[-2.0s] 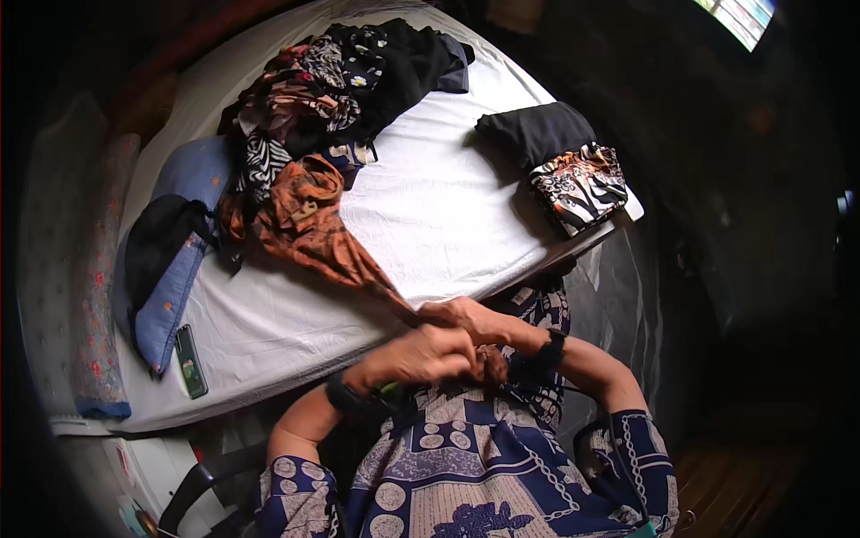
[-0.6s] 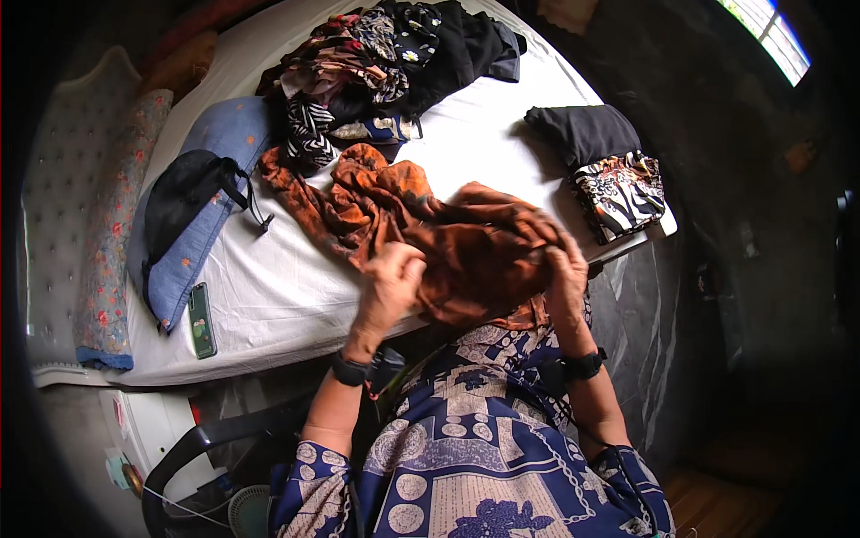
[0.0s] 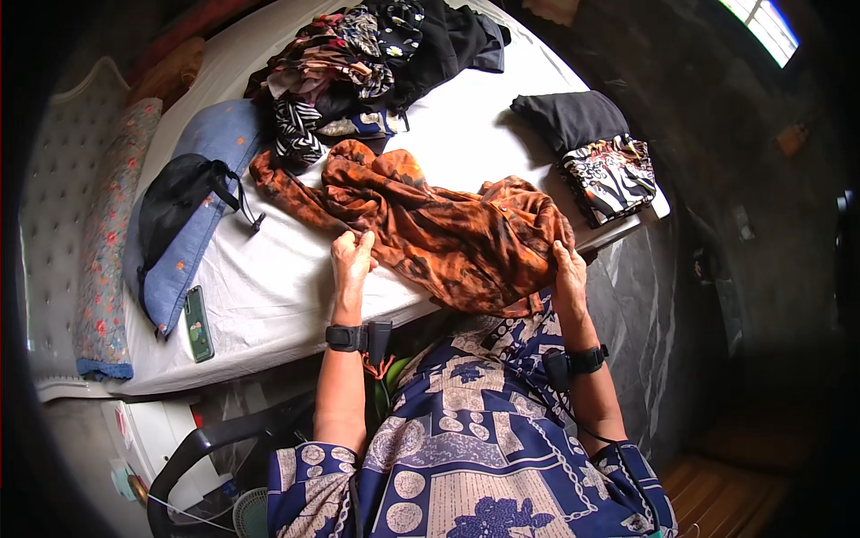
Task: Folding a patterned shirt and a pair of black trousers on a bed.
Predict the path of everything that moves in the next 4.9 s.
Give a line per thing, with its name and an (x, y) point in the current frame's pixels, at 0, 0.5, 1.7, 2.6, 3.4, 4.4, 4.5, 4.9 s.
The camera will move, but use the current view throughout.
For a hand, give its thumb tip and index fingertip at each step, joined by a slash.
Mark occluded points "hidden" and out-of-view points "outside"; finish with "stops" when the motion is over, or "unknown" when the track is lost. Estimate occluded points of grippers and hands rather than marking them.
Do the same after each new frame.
orange patterned shirt: (430, 231) (410, 215) (401, 216) (397, 245) (386, 241) (393, 242) (392, 242) (400, 239)
left hand: (370, 230)/(367, 244) (278, 224)/(281, 214) (459, 286)/(465, 252) (198, 302)/(202, 278) (169, 253)/(173, 244) (249, 234)/(251, 230) (248, 236)/(250, 232) (247, 226)/(250, 224)
right hand: (554, 243)/(547, 232) (556, 164)/(545, 156) (456, 292)/(462, 270) (565, 204)/(562, 200) (549, 267)/(547, 252) (547, 238)/(549, 231) (546, 240)/(548, 234) (553, 211)/(558, 217)

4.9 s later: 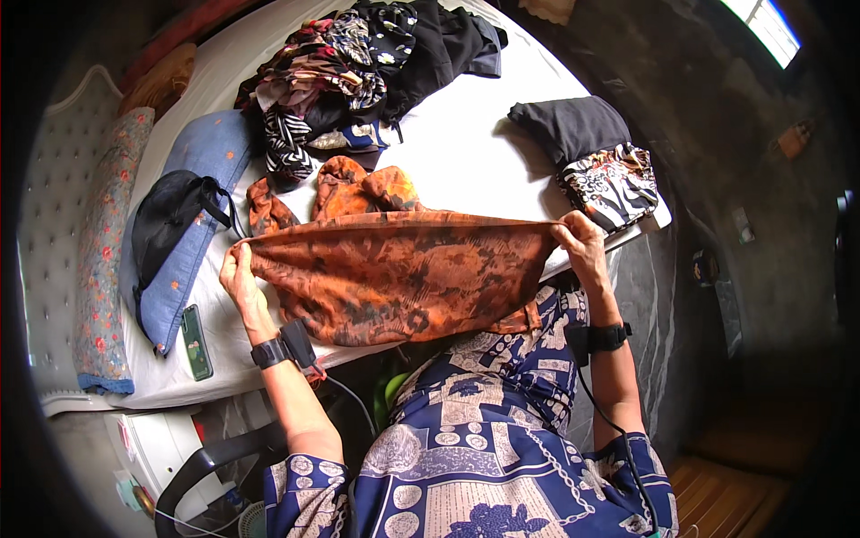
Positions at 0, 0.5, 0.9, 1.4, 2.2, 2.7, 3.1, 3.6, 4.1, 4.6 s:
orange patterned shirt: (396, 258) (396, 262) (397, 262) (371, 227) (402, 238) (464, 215) (472, 233) (486, 229) (459, 234) (422, 291)
left hand: (241, 245)/(245, 242) (255, 238)/(254, 238) (272, 231)/(270, 228) (417, 246)/(419, 235) (428, 268)/(420, 254) (362, 285)/(365, 264) (483, 283)/(485, 268) (505, 289)/(505, 266) (237, 283)/(237, 274) (355, 294)/(358, 278)
right hand: (553, 227)/(558, 232) (543, 227)/(545, 227) (528, 232)/(531, 212) (430, 258)/(427, 240) (459, 216)/(460, 205) (588, 25)/(587, 29) (587, 70)/(595, 67) (639, 67)/(645, 67) (675, 112)/(671, 109) (606, 225)/(601, 221)

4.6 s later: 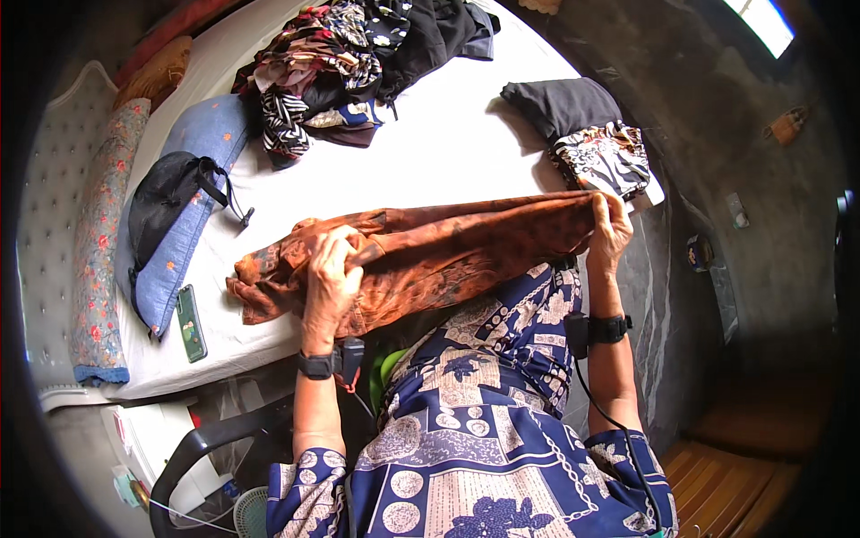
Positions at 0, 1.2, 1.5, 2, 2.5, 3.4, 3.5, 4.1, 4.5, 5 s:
orange patterned shirt: (417, 260) (432, 251) (454, 235) (436, 204) (367, 163) (384, 189) stops
left hand: (350, 264)/(353, 247) (381, 228)/(384, 218) (338, 225)/(345, 211) (241, 231)/(247, 213) (108, 212)/(106, 189) (351, 279)/(355, 266) (352, 282)/(355, 268) (376, 283)/(369, 263) (389, 232)/(373, 203) (392, 228)/(374, 199)
right hand: (599, 196)/(594, 192) (608, 207)/(605, 200) (622, 199)/(618, 193) (669, 152)/(656, 129) (662, 112)/(651, 75) (549, 213)/(540, 211) (550, 216)/(541, 212) (556, 203)/(548, 194) (393, 232)/(397, 193) (496, 194)/(516, 158)

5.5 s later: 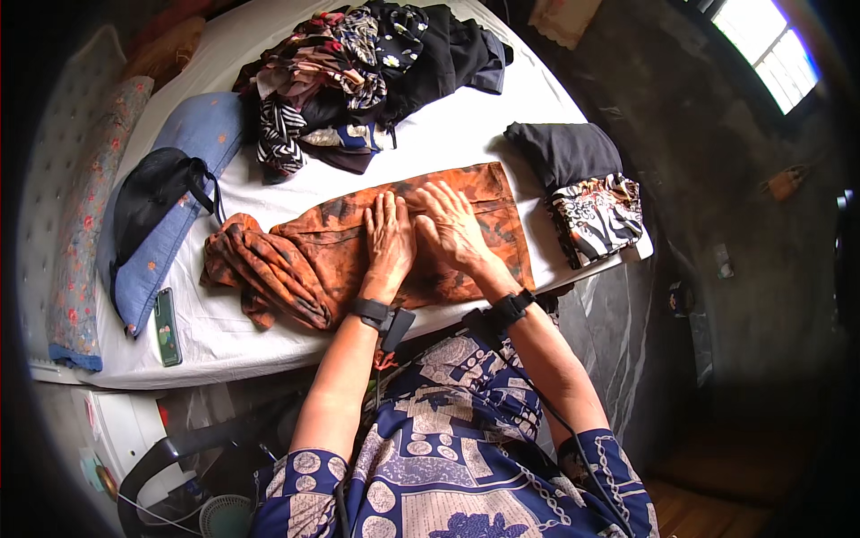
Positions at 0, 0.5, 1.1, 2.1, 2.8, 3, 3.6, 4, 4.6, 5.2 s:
orange patterned shirt: (370, 242) (370, 242) (370, 242) (350, 262) (338, 268) (362, 254) (370, 253) (380, 247) stops
left hand: (412, 222)/(400, 197) (413, 224)/(399, 196) (411, 227)/(391, 196) (217, 245)/(216, 253) (425, 298)/(433, 280) (336, 253)/(341, 239) (276, 236)/(271, 227) (345, 309)/(344, 295) (353, 266)/(333, 236) (381, 278)/(357, 238)
right hand: (415, 224)/(419, 195) (465, 199)/(483, 169) (446, 242)/(459, 206) unknown

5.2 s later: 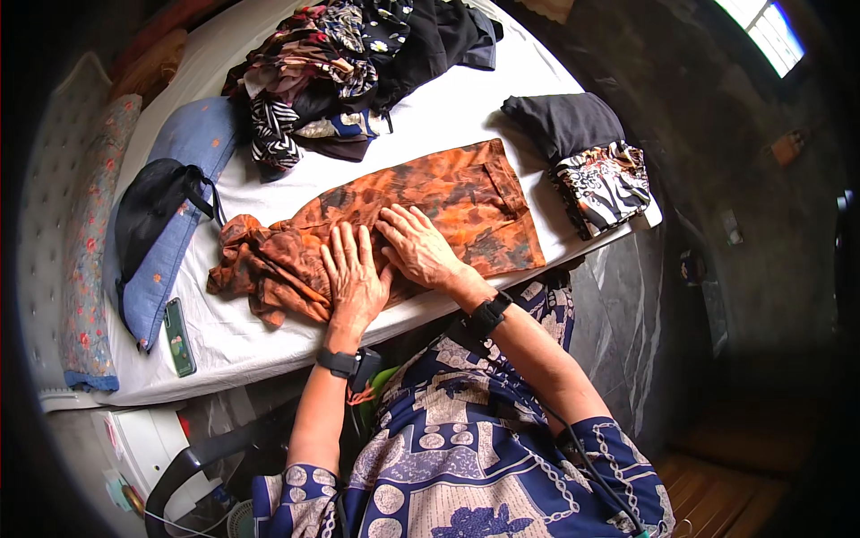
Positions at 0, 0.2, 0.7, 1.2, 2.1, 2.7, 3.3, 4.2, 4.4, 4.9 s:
orange patterned shirt: (387, 226) (387, 226) (387, 226) (365, 240) (369, 246) (328, 266) (376, 250) (378, 235) stops
left hand: (385, 267)/(356, 229) (384, 269)/(355, 230) (334, 275)/(319, 263) (278, 306)/(276, 315) (258, 286)/(258, 295) (192, 328)/(188, 318) (257, 267)/(254, 275) (255, 284)/(250, 294) (271, 291)/(265, 295) (201, 289)/(202, 297)
right hand: (384, 252)/(380, 223) (399, 248)/(398, 207) (449, 216)/(458, 181) (428, 245)/(422, 228) (311, 307)/(304, 287) (310, 344)/(295, 308) (460, 282)/(452, 281) (496, 215)/(486, 204) (486, 222)/(473, 221) (490, 231)/(478, 231)

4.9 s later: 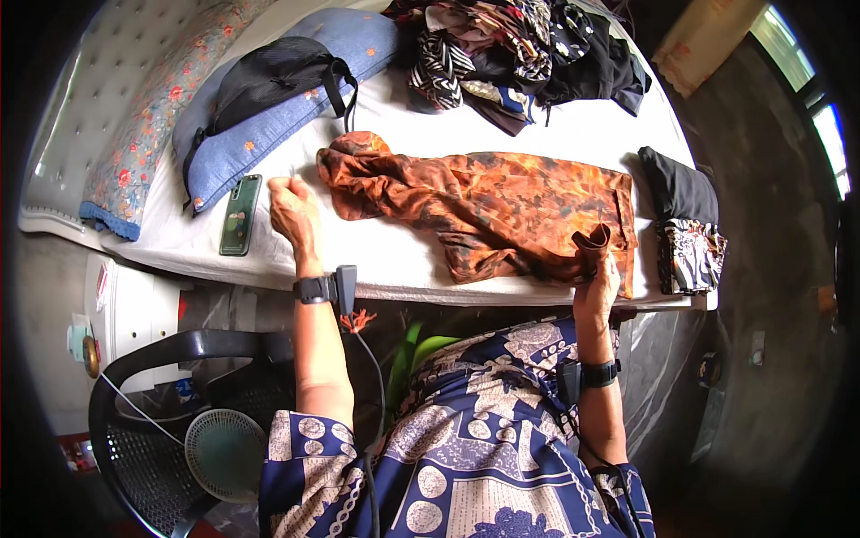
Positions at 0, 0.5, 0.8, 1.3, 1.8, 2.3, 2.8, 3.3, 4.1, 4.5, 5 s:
orange patterned shirt: (486, 213) (491, 211) (495, 211) (493, 213) (492, 211) (490, 209) (484, 205) (495, 211) (508, 210) stops
left hand: (299, 175)/(295, 184) (334, 155)/(334, 155) (308, 169)/(306, 172) (407, 135)/(379, 128) (329, 192)/(323, 193) (383, 166)/(381, 153) (367, 158)/(356, 154) (434, 209)/(428, 210) (432, 208)/(426, 209) (430, 220)/(426, 216) (412, 226)/(408, 214)
right hand: (603, 250)/(593, 245) (591, 256)/(580, 254) (585, 271)/(575, 266) (553, 283)/(548, 284) (577, 279)/(574, 279) (570, 277)/(565, 280) (622, 213)/(613, 204) (647, 235)/(646, 231) (634, 252)/(636, 254) (592, 237)/(600, 230) (659, 252)/(653, 249)

